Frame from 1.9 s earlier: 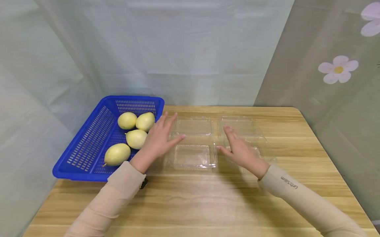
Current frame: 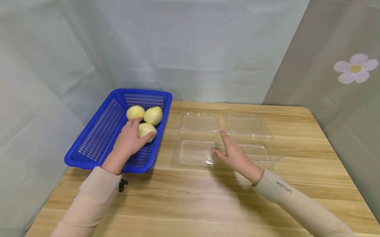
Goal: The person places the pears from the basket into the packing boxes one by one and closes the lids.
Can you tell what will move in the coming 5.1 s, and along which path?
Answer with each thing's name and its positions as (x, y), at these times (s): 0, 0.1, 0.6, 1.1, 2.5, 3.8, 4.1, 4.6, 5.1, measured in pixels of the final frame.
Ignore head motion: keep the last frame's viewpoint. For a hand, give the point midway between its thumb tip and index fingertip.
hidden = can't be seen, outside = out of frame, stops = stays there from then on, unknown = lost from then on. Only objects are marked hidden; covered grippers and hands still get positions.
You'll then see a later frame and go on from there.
left hand: (140, 125) (138, 126) (129, 131) (124, 135) (121, 144) (121, 147) (121, 147) (121, 145) (120, 142)
right hand: (211, 140) (211, 141) (211, 141) (214, 143) (215, 147) stops

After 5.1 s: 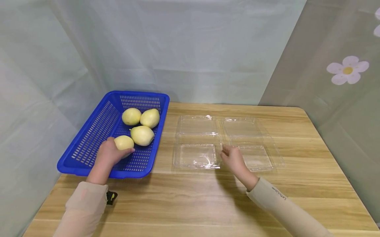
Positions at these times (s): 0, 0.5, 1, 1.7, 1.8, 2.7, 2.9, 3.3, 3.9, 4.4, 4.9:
pale yellow pear: (123, 144) (122, 141) (121, 139) (119, 135) (118, 134) (120, 131) (121, 131) (123, 127) (136, 125) (147, 129) (159, 131)
left hand: (116, 145) (114, 143) (113, 139) (111, 136) (111, 134) (112, 130) (113, 128) (116, 124) (128, 123) (140, 126) (152, 129)

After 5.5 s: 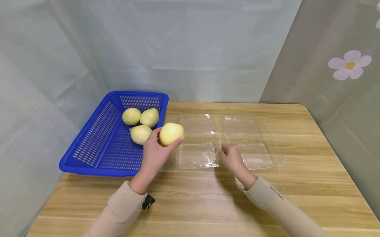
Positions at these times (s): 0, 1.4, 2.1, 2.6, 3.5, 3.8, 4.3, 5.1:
pale yellow pear: (172, 135) (181, 142) (184, 141) (187, 141) (191, 144) (191, 145) stops
left hand: (165, 134) (175, 142) (178, 141) (182, 141) (186, 144) stops

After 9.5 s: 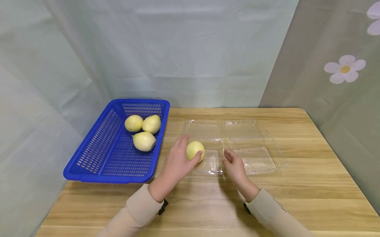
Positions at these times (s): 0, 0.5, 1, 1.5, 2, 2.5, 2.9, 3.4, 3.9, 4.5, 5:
left hand: (189, 144) (179, 135) (165, 126) (151, 115) (143, 108) (140, 107) (138, 110) (138, 116) (138, 123) (141, 130) (142, 136)

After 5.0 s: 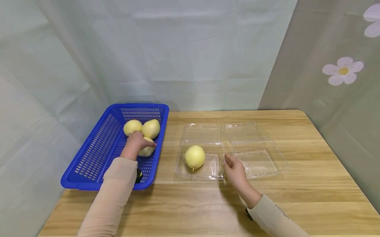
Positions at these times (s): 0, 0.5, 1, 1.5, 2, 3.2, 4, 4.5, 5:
pale yellow pear: (145, 147) (145, 146) (144, 146) (144, 145) (144, 145) (139, 140) (137, 135) (136, 132) (137, 129)
left hand: (141, 141) (139, 146) (139, 145) (138, 143) (140, 144) (135, 139) (131, 133) (131, 132) (131, 128)

